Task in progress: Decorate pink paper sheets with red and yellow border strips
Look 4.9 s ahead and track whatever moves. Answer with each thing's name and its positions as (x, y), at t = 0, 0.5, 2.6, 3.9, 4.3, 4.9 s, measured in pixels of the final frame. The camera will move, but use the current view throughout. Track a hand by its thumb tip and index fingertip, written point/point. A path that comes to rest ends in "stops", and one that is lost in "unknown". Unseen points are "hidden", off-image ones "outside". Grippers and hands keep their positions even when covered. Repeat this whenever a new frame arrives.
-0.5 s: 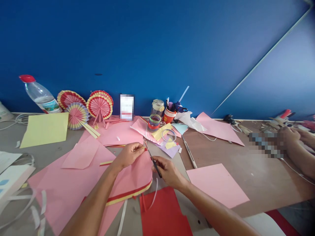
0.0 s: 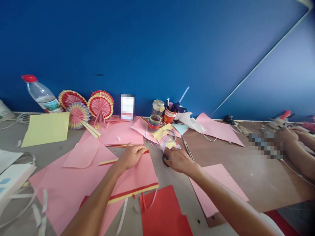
pink sheet with red and yellow borders: (134, 176) (138, 177) (136, 114) hidden hidden (126, 147)
red paper sheet: (162, 211) (162, 211) hidden hidden (131, 139) (142, 142)
stack of plain pink sheets: (72, 181) (72, 181) (72, 181) hidden (122, 123) (125, 133)
left hand: (145, 149)/(148, 153) (146, 152)/(152, 146) (120, 127)/(117, 127) unknown
right hand: (166, 159)/(166, 152) (153, 157)/(153, 158) unknown

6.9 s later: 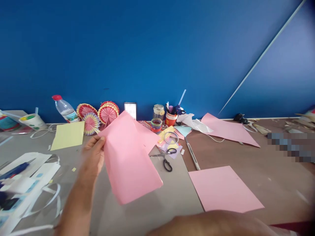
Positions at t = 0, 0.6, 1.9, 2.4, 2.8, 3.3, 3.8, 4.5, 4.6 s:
pink sheet with red and yellow borders: (130, 164) (147, 174) stops
left hand: (109, 138)/(105, 139) (133, 153)/(133, 154) (141, 207)/(144, 194) (137, 204)/(143, 208) (138, 205)/(141, 208) (136, 202)/(138, 208) (129, 204)/(139, 205) (133, 204)/(139, 200) (134, 205)/(139, 202)

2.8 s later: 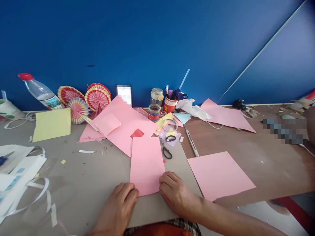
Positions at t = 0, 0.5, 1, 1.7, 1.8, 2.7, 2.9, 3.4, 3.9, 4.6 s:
left hand: (135, 196)/(139, 198) (133, 192)/(136, 197) (127, 194)/(136, 194) (131, 194)/(136, 190) (131, 196)/(136, 192) (131, 195)/(133, 199) (131, 194)/(133, 199) (131, 193)/(131, 201) (129, 194)/(132, 200) (126, 199)/(135, 197)
right hand: (164, 189)/(162, 196) (162, 183)/(165, 188) (162, 181)/(163, 186) (166, 183)/(162, 185) (166, 185)/(163, 187) (167, 187)/(169, 195) (167, 186)/(168, 193) (166, 185)/(166, 188) (168, 186)/(164, 186) (169, 190)/(167, 195)

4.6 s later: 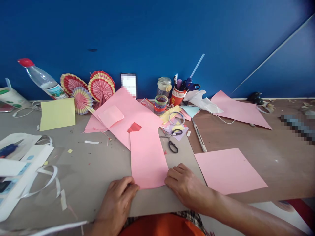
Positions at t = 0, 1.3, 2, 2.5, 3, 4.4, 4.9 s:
pink sheet with red and yellow borders: (148, 158) (146, 158) (146, 157) (145, 157) (150, 152) (150, 143) (149, 143)
left hand: (131, 190)/(139, 189) (131, 202)/(143, 187) (130, 203)/(143, 188) (135, 204)/(142, 189) (135, 191)/(139, 180) (149, 189)/(149, 169) (152, 186)/(150, 169)
right hand: (175, 183)/(173, 188) (178, 182)/(167, 183) (156, 223)/(146, 187) (158, 222)/(148, 184) (155, 210)/(149, 178) (161, 191)/(160, 165) (166, 182)/(162, 161)

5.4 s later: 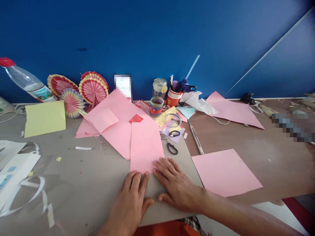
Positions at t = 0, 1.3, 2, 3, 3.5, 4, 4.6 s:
pink sheet with red and yellow borders: (147, 147) (146, 146) (147, 148) (162, 203) (156, 199) (151, 204) (151, 204)
left hand: (149, 193)/(149, 174) (139, 183)/(146, 173) (133, 177)/(139, 176) (136, 150)/(138, 150) (134, 159)/(137, 163) (126, 170)/(135, 173) (126, 181)/(138, 174)
right hand: (158, 200)/(153, 171) (164, 169)/(166, 173) (167, 169)/(167, 174) (175, 148)/(176, 152) (167, 156)/(167, 158) (168, 167)/(168, 173) (174, 173)/(165, 172)

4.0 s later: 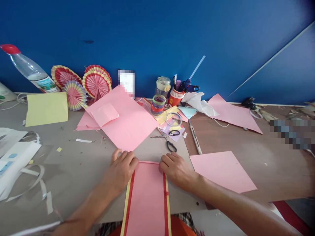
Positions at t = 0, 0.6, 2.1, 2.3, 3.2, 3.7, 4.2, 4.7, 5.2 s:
pink sheet with red and yellow borders: (148, 198) (148, 198) (148, 201) (148, 201) (147, 204) (153, 136) (148, 152) (145, 155) (143, 155)
left hand: (125, 164)/(133, 168) (124, 175)/(136, 169) (124, 171)/(133, 173) (133, 165)/(134, 172) (126, 167)/(130, 172) (121, 120)/(130, 118) (124, 178)/(135, 179) (127, 177)/(132, 184) (120, 184)/(130, 184)
right hand: (166, 164)/(166, 170) (171, 170)/(163, 169) (169, 169)/(167, 173) (167, 166)/(164, 170) (169, 170)/(165, 168) (178, 111)/(171, 116) (168, 176)/(166, 181) (168, 172)/(165, 174) (168, 180)/(164, 183)

